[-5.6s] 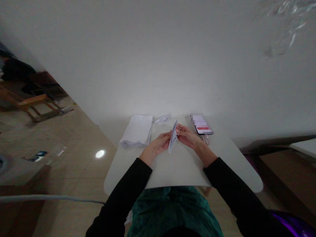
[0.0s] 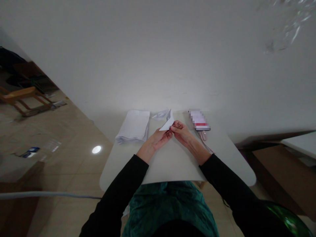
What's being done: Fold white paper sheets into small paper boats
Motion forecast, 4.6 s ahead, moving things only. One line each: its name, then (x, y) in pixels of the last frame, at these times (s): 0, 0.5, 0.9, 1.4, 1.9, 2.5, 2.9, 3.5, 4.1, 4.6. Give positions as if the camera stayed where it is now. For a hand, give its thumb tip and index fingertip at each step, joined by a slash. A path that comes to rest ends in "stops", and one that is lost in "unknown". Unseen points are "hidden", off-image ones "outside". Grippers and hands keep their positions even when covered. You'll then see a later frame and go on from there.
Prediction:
white paper boat: (168, 122) (170, 123) (172, 123) (170, 133) (169, 133) (167, 131) (167, 130) (166, 125) (170, 123) (165, 125)
left hand: (172, 127)/(172, 125) (171, 131)/(173, 125) (173, 130)/(173, 130) (171, 125)/(171, 127) (171, 125)/(170, 125) (170, 124)/(168, 124) (169, 124)/(167, 124) (167, 124)/(164, 123) (169, 124)/(166, 123) (168, 128)/(162, 128)
right hand: (171, 127)/(176, 127) (172, 127)/(175, 127) (175, 124)/(174, 124) (172, 127)/(169, 126) (171, 127)/(171, 128) (170, 128)/(170, 124) (171, 127)/(172, 124) (168, 132)/(172, 126) (171, 127)/(174, 121) (173, 123)/(175, 118)

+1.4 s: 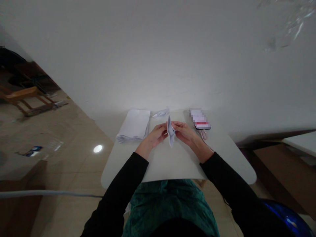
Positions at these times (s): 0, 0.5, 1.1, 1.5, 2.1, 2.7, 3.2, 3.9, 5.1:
white paper boat: (170, 132) (169, 132) (167, 130) (167, 129) (166, 124) (170, 122) (165, 124) (169, 132) (174, 115)
left hand: (171, 124)/(171, 126) (171, 124)/(170, 124) (170, 123)/(168, 123) (169, 122)/(167, 123) (167, 123)/(164, 122) (169, 122)/(167, 122) (168, 126)/(162, 127) (170, 132)/(169, 129) (144, 116)/(139, 114)
right hand: (172, 126)/(169, 125) (171, 126)/(172, 127) (170, 127)/(170, 123) (171, 126)/(172, 123) (168, 131)/(172, 125) (172, 125)/(174, 120) (173, 122)/(175, 117) (174, 133)/(174, 133) (179, 121)/(176, 122)

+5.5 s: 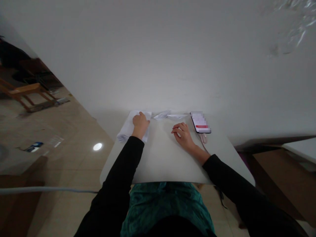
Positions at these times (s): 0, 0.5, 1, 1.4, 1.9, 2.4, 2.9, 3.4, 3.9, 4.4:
white paper sheet: (134, 125) (138, 124) (137, 119) (136, 112) (169, 116) (164, 124) (166, 129) (170, 120) stops
right hand: (175, 132)/(172, 134) (174, 132)/(172, 135) (174, 132)/(171, 135) (174, 129)/(171, 120) (177, 130)/(170, 119) (173, 136)/(167, 133) (176, 129)/(172, 128) (182, 122)/(179, 124) (178, 125)/(176, 128) (181, 122)/(179, 125)

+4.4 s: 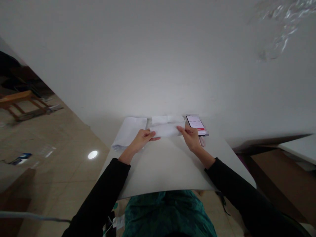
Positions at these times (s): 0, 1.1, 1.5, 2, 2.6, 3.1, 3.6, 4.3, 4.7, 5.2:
white paper sheet: (166, 128) (163, 131) (164, 132) (166, 136) (165, 135) (167, 140) (166, 149) (169, 149) stops
left hand: (155, 132)/(155, 139) (158, 132)/(158, 129) (158, 132)/(157, 132) (163, 136)/(161, 138) (162, 134)/(159, 136) (164, 136)/(163, 132) (167, 140)/(166, 138) stops
right hand: (178, 127)/(177, 130) (173, 132)/(173, 134) (180, 127)/(175, 126) (178, 128)/(178, 125) (179, 126)/(178, 125) (174, 129)/(175, 131) (172, 132)/(172, 136) (172, 131)/(171, 130) stops

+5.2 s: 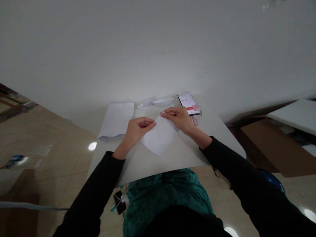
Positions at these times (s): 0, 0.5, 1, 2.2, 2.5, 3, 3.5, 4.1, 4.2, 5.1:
white paper sheet: (159, 135) (162, 128) (161, 127) (154, 123) (155, 124) (156, 124) (154, 119) (149, 117) (148, 118) (157, 139)
left hand: (157, 124)/(155, 122) (156, 123)/(154, 117) (154, 120)/(154, 117) (150, 117)/(143, 128) (149, 116)/(145, 125) (157, 121)/(153, 121) (150, 116)/(148, 117) (153, 115)/(149, 116) (151, 114)/(148, 116) (159, 129)/(156, 130)
right hand: (161, 114)/(161, 115) (166, 108)/(166, 109) (166, 106)/(167, 109) (156, 116)/(158, 119) (170, 103)/(167, 111) (161, 112)/(164, 123) (158, 117)/(157, 124) (159, 115)/(160, 124) (159, 115)/(158, 123) (161, 128)/(161, 130)

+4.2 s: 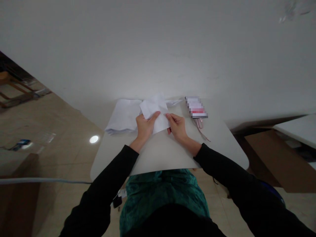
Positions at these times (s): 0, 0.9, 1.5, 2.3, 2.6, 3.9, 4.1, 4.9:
white paper sheet: (156, 115) (161, 137) (163, 130) (166, 120) (162, 136) (161, 111) (161, 112) (163, 118)
left hand: (159, 112)/(155, 114) (164, 128)/(161, 128) (160, 122)/(160, 123) (147, 111)/(151, 111) (162, 124)/(158, 131) (155, 120)/(155, 118) (155, 120)/(155, 122) (155, 119)/(154, 122)
right hand: (166, 114)/(164, 121) (166, 127)/(166, 129) (166, 116)/(166, 119) (177, 106)/(175, 108) (167, 116)/(164, 117) (163, 121)/(162, 121) (163, 121)/(163, 122) (165, 117)/(165, 117)

